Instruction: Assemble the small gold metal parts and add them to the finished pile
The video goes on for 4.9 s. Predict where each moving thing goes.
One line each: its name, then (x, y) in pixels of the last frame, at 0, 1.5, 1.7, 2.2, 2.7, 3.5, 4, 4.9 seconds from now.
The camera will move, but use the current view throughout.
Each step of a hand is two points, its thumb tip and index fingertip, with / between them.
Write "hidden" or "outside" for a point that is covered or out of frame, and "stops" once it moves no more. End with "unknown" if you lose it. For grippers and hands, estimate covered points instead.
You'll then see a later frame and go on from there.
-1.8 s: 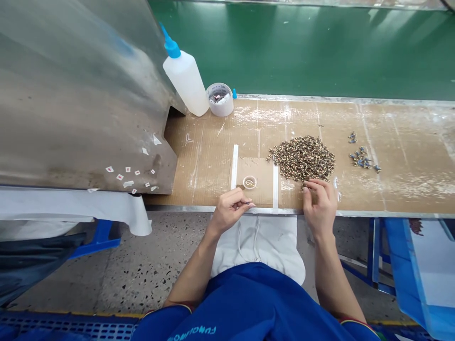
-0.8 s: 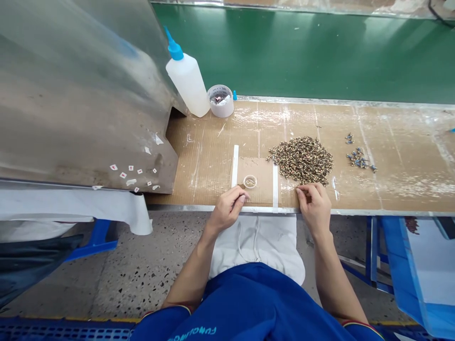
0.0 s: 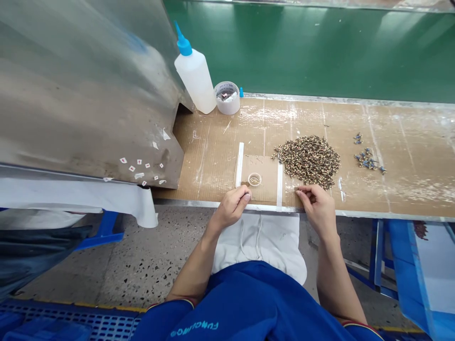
small gold metal part: (296, 190) (259, 197) stops
left hand: (249, 195)/(250, 203) (258, 200)/(254, 208) (258, 200)/(254, 207) (258, 199)/(254, 207) stops
right hand: (298, 190)/(296, 192) (261, 198)/(260, 199) (260, 199)/(260, 202) (258, 199)/(260, 203) (259, 199)/(259, 202) (261, 197)/(260, 200) (262, 199)/(262, 206) (261, 196)/(260, 199)

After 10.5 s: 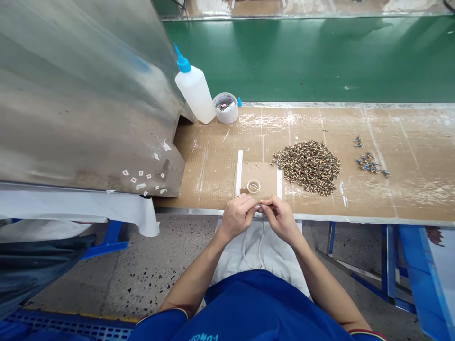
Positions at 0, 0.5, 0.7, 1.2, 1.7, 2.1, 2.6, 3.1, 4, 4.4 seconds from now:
small gold metal part: (259, 204) (260, 204) (259, 204) (259, 204) (259, 204) (259, 204) (259, 204) (260, 204) (265, 211) (275, 219)
left hand: (259, 204)/(256, 212) (259, 204)/(256, 212) (258, 204)/(256, 212) (259, 204)/(256, 211) (259, 204)/(256, 212) (259, 205)/(256, 212) (259, 205)/(256, 214) (258, 206)/(252, 217) (266, 209)/(255, 227) (275, 222)/(268, 233)
right hand: (261, 205)/(260, 208) (261, 205)/(260, 208) (261, 205)/(260, 208) (261, 205)/(260, 207) (260, 205)/(259, 206) (260, 205)/(259, 207) (261, 205)/(261, 208) (264, 205)/(261, 205) (273, 212)/(266, 206) (277, 219)/(277, 220)

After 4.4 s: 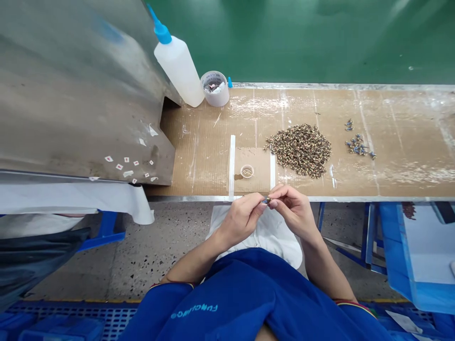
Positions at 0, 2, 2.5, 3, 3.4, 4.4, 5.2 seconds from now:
right hand: (269, 201)/(269, 202) (369, 162)/(360, 163) (367, 163)/(358, 163) (369, 162)/(358, 163) (361, 163)/(354, 166) (262, 184)/(263, 173) (246, 168)/(243, 172)

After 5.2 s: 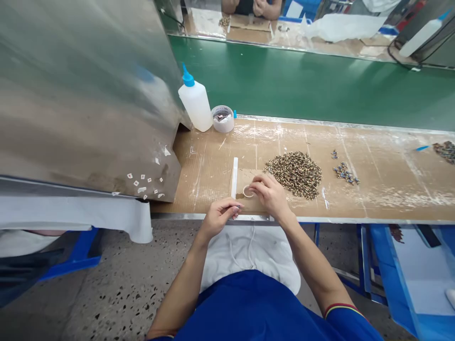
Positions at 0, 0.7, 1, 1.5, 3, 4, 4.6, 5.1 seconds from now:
small gold metal part: hidden hidden hidden hidden hidden (275, 193) (250, 208) (247, 209)
left hand: (239, 207)/(243, 210) (248, 206)/(249, 213) (250, 206)/(251, 212) (250, 206)/(251, 211) (240, 207)/(245, 209) (242, 210)/(246, 213) (249, 210)/(249, 214) (248, 210)/(246, 217)
right hand: (249, 188)/(245, 192) (268, 196)/(263, 198) (265, 198)/(261, 200) (263, 200)/(259, 201) (287, 192)/(283, 190) (278, 193)/(276, 195) (252, 207)/(252, 207) (249, 209)/(249, 213)

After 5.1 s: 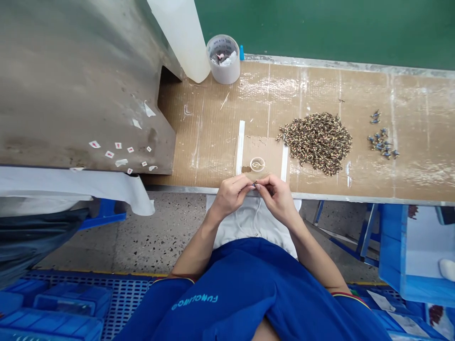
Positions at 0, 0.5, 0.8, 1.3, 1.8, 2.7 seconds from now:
small gold metal part: (255, 184) (254, 186) (254, 187) (255, 185) (253, 186) (289, 171)
left hand: (255, 185)/(252, 192) (252, 187)/(251, 194) (252, 187)/(251, 194) (255, 186)/(257, 187) (251, 186)/(252, 192) (246, 177)/(247, 178)
right hand: (256, 184)/(257, 188) (256, 187)/(258, 192) (256, 188)/(259, 194) (258, 185)/(256, 187) (253, 187)/(257, 193) (297, 170)/(290, 172)

